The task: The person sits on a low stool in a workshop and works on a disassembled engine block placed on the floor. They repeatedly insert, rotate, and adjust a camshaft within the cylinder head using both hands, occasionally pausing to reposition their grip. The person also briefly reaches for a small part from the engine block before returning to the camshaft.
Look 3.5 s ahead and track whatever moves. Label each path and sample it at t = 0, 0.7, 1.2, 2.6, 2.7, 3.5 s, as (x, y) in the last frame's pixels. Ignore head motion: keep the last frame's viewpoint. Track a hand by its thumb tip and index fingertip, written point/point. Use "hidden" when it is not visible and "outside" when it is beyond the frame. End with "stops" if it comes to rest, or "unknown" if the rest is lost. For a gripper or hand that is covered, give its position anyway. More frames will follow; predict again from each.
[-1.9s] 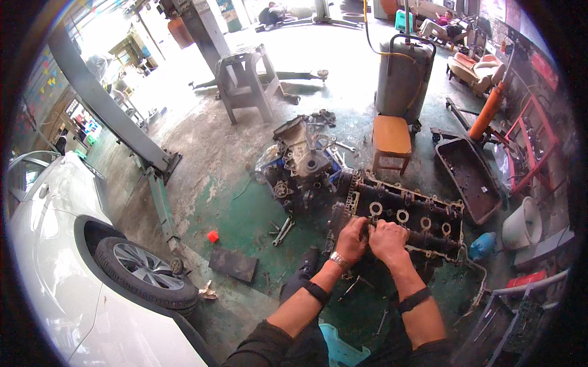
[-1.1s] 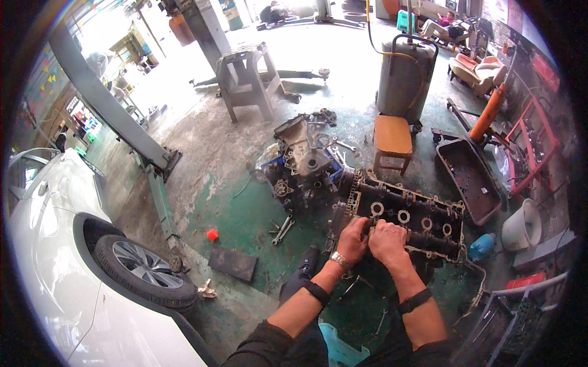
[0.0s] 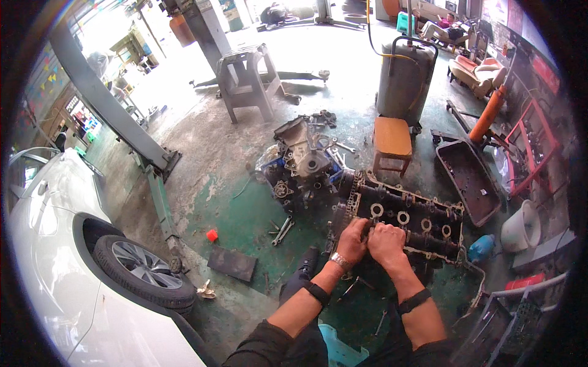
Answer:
left hand: (368, 233)/(368, 222) (367, 233)/(367, 221) (367, 233)/(367, 220) (306, 213)/(302, 207) (303, 213)/(300, 208) (309, 214)/(310, 211)
right hand: (375, 231)/(381, 232) (371, 229)/(379, 234) (371, 227)/(380, 232) (404, 214)/(414, 206) (404, 214)/(414, 206) (404, 237)/(415, 226)

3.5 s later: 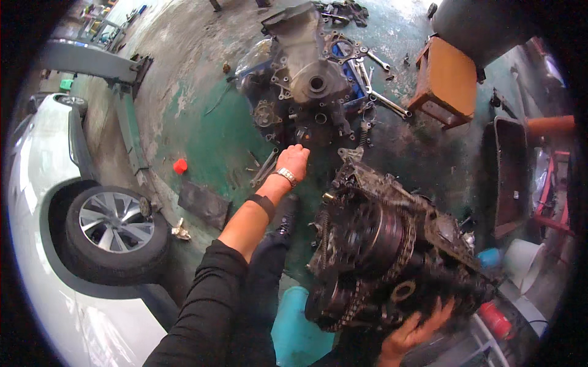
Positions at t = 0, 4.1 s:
left hand: (302, 163)/(304, 158) (274, 122)/(277, 123)
right hand: (419, 311)/(442, 298) (393, 326)/(430, 316)

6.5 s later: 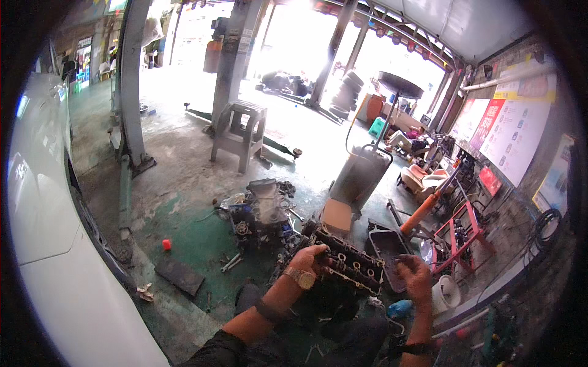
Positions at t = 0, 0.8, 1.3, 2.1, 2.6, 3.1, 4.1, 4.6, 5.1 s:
handful of dark metal bolts: (323, 256) (329, 269) (326, 269) (324, 263) (315, 252) (311, 250) (315, 263) (314, 265) (312, 267)
camshaft cap bolt: hidden hidden (336, 259) (348, 253) (349, 259) (338, 258) (321, 254) stops
left hand: (322, 245)/(326, 249) (332, 259)/(338, 262) (328, 260)/(333, 262) (323, 252)/(326, 256) (313, 244)/(315, 248) (308, 243)/(312, 245) (314, 255)/(317, 256) stops
right hand: (399, 265)/(399, 260) (339, 264)/(340, 257) (336, 265)/(337, 257) (351, 252)/(350, 253) (351, 258)/(350, 259) (338, 258)/(340, 256) (323, 252)/(326, 254) stops

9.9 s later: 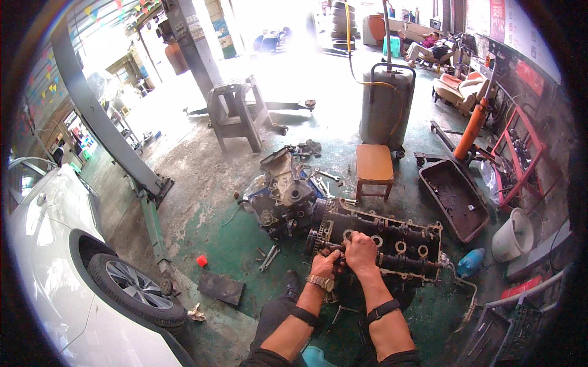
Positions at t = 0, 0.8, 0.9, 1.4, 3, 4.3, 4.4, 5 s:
camshaft cap bolt: hidden hidden hidden hidden (392, 243) (374, 246) stops
right hand: (347, 242)/(353, 239) (348, 242)/(351, 238) (349, 242)/(355, 238) (348, 243)/(356, 238) (393, 242)/(397, 237) (373, 247)/(383, 249) stops

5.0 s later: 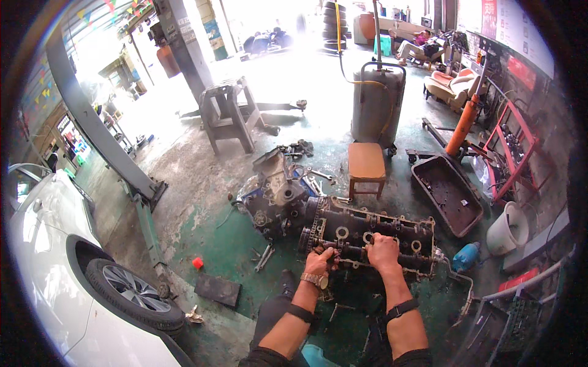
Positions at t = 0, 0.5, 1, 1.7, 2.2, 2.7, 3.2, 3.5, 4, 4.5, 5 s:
handful of dark metal bolts: (332, 258) (332, 258) (332, 258) (331, 258) (331, 258) (331, 258) (331, 258) (331, 258) (345, 264) (335, 266) (328, 264)
camshaft cap bolt: hidden hidden hidden hidden hidden hidden hidden hidden (343, 253) (356, 232) (346, 236)
left hand: (331, 247)/(332, 248) (332, 248)/(332, 248) (331, 248)/(332, 247) (332, 247)/(333, 248) (331, 247)/(333, 248) (331, 247)/(332, 247) (331, 248)/(332, 247) (330, 248)/(332, 246) (354, 263)/(356, 265) (339, 258)/(343, 255) (332, 255)/(334, 253)
right hand: (365, 245)/(375, 241) (367, 245)/(375, 243) (368, 243)/(376, 242) (368, 245)/(378, 243) (368, 244)/(377, 242) (367, 243)/(376, 243) (366, 241)/(376, 245) (366, 239)/(378, 243) (343, 254)/(348, 246) (358, 232)/(361, 231) (346, 235)/(351, 231)

